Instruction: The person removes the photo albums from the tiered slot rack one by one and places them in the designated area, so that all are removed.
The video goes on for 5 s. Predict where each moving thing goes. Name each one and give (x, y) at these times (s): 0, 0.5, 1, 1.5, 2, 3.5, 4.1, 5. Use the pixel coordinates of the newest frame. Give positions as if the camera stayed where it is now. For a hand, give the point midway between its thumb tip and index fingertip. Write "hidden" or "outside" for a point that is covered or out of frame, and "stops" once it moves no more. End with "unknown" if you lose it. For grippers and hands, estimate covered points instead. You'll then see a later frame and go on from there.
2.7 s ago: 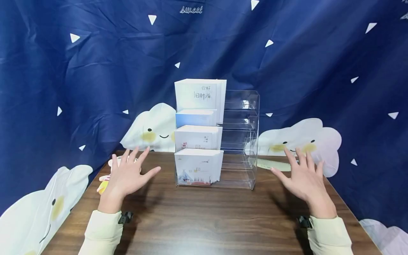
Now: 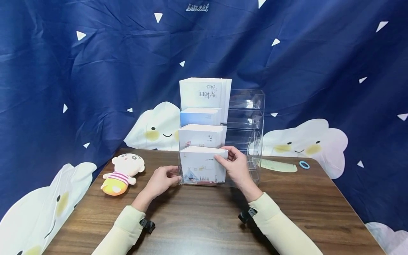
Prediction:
white photo album with blue tent illustration: (203, 166) (209, 164) (226, 164) (243, 161) (275, 166) (304, 199) (304, 198) (302, 194)
right hand: (222, 153) (228, 151) (244, 147) (265, 145) (300, 151) (331, 179) (330, 177) (324, 172)

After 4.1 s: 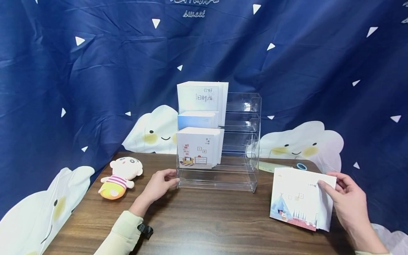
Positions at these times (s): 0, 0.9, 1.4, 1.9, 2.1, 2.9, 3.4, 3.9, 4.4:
right hand: (326, 178) (321, 174) (319, 172) (317, 172) (316, 172) (311, 173) (311, 174) (311, 175) (313, 177)

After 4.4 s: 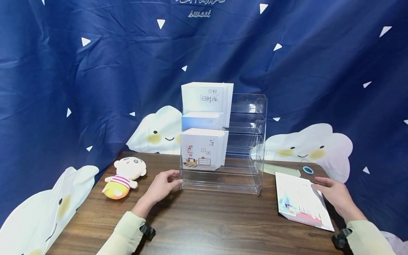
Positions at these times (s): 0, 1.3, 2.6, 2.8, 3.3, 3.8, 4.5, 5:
right hand: (320, 181) (300, 164) (240, 139) (234, 137) (227, 135) (223, 136) stops

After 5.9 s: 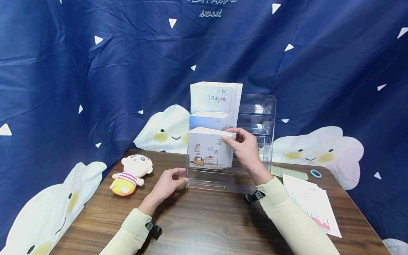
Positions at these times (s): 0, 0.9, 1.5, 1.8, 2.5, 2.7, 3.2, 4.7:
white photo album with yellow armchair illustration: (210, 149) (212, 148) (213, 147) (214, 146) (220, 145) (221, 147) (221, 159) (209, 202)
right hand: (229, 134) (231, 133) (232, 132) (233, 130) (240, 129) (242, 131) (241, 143) (230, 178)

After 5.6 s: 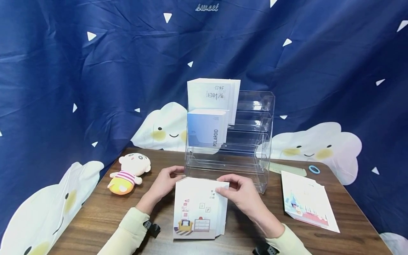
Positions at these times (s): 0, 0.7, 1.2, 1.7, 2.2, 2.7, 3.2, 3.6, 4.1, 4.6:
white photo album with yellow armchair illustration: (200, 209) (196, 213) (194, 215) stops
right hand: (222, 186) (218, 188) (216, 190) (216, 192) (216, 194) stops

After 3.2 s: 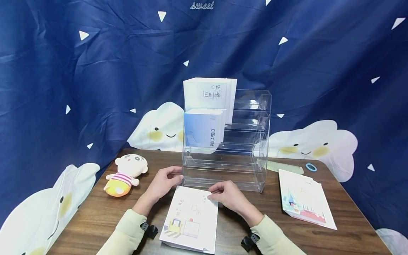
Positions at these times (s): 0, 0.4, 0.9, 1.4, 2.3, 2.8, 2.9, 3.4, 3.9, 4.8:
right hand: (214, 195) (214, 196) (214, 195) (216, 195) (231, 156) (237, 128) (238, 125) (235, 114) (228, 115) (221, 114)

